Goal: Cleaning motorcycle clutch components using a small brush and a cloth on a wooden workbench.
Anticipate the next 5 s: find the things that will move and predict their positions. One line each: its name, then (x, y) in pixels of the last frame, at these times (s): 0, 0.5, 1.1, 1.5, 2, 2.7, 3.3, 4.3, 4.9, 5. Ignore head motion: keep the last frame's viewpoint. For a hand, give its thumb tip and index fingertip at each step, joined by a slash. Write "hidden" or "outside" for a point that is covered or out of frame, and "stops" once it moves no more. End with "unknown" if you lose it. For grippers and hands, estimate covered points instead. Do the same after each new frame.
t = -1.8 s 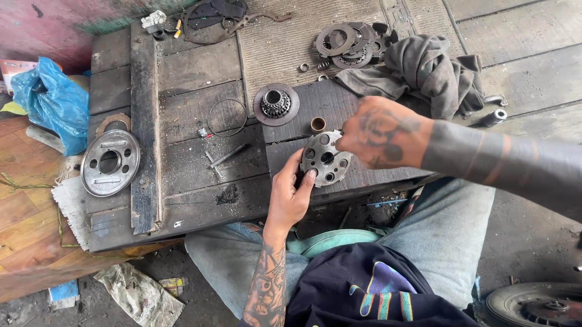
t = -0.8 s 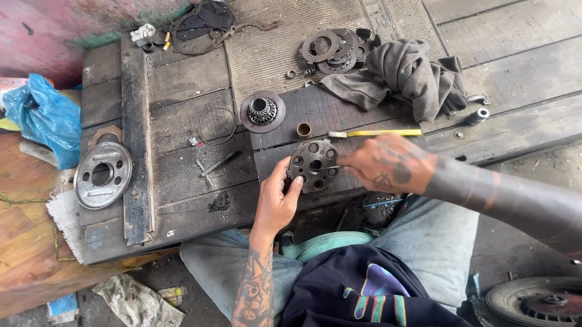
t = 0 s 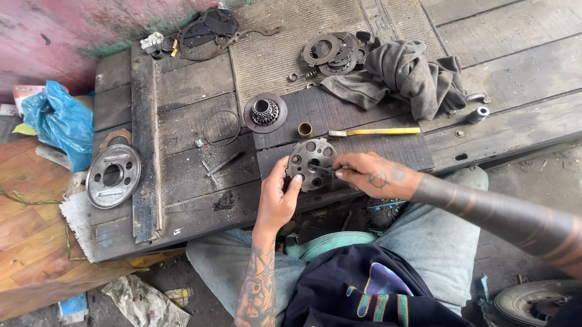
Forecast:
round silver clutch hub with holes: (313, 164) (313, 163) (309, 160) (305, 159) (305, 159) (307, 156) stops
thin metal pick tool: (328, 169) (324, 169) (319, 162) (314, 161) (311, 166) (314, 161) (317, 158) (313, 157) stops
left hand: (297, 176)/(301, 157) (297, 176)/(300, 156) (298, 176)/(298, 155) (295, 175)/(295, 153) (295, 174)/(294, 154) (296, 171)/(294, 150) (297, 172)/(293, 148) (297, 170)/(289, 144) stops
right hand: (339, 165)/(333, 169) (342, 172)/(334, 172) (340, 186)/(331, 172) (333, 183)/(325, 162) (331, 173)/(321, 167) (333, 171)/(322, 165) (334, 172)/(324, 163) (338, 175)/(321, 159) (333, 175)/(321, 159) (333, 172)/(321, 161)

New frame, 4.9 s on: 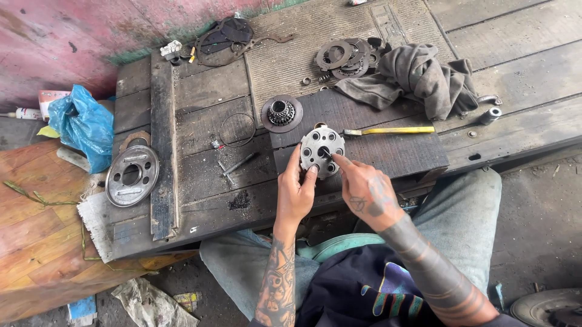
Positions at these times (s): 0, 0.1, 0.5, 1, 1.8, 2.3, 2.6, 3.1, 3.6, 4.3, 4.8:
thin metal pick tool: (328, 154) (326, 157) (327, 154) (326, 157) (328, 157) (332, 158) (332, 157) (328, 159) (336, 166) (323, 162) (328, 159)
left hand: (313, 167)/(303, 142) (313, 167)/(302, 143) (314, 167)/(302, 142) (313, 167)/(300, 142) (317, 168)/(310, 142) (318, 168)/(311, 143) (316, 168)/(309, 144) (331, 175)/(307, 139) (311, 143)/(317, 144) (306, 154)/(309, 157) (309, 155)/(313, 158)
right hand: (347, 173)/(335, 158) (347, 171)/(335, 160) (347, 169)/(333, 157) (347, 173)/(330, 159) (346, 176)/(336, 167) (350, 176)/(340, 161) (349, 175)/(339, 161) (350, 178)/(336, 167) (352, 182)/(340, 174) (350, 172)/(338, 171) (351, 173)/(335, 164)

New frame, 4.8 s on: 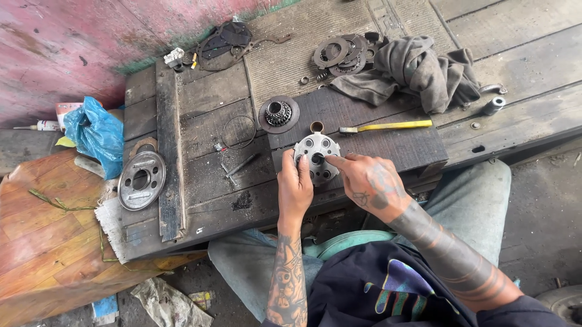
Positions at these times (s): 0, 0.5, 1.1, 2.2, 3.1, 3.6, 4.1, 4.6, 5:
left hand: (302, 155)/(307, 158) (304, 154)/(308, 155) (305, 152)/(309, 156) (304, 153)/(306, 153) (305, 154)/(306, 153) (306, 153)/(306, 152) (304, 153)/(294, 136) (297, 151)/(296, 149) (301, 161)/(295, 139)

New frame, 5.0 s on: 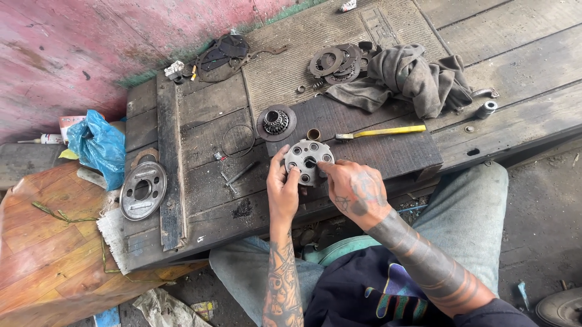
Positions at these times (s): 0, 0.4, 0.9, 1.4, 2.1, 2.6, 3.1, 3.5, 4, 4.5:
right hand: (331, 172)/(323, 166) (334, 174)/(325, 167) (337, 166)/(328, 163) (343, 165)/(327, 163) (342, 164)/(325, 161) (341, 167)/(329, 166) (340, 167)/(329, 164) stops

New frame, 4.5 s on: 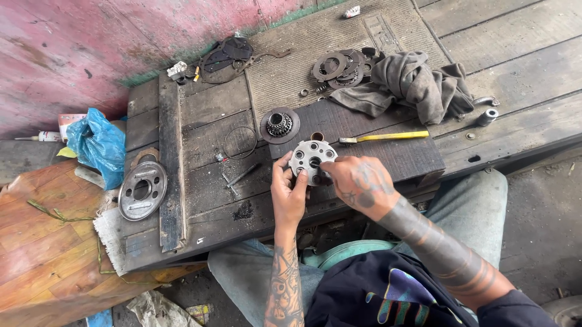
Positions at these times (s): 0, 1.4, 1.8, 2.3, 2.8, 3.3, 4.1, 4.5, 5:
left hand: (304, 173)/(294, 153) (306, 173)/(291, 151) (306, 175)/(293, 148) (309, 176)/(293, 155) (312, 178)/(292, 158) stops

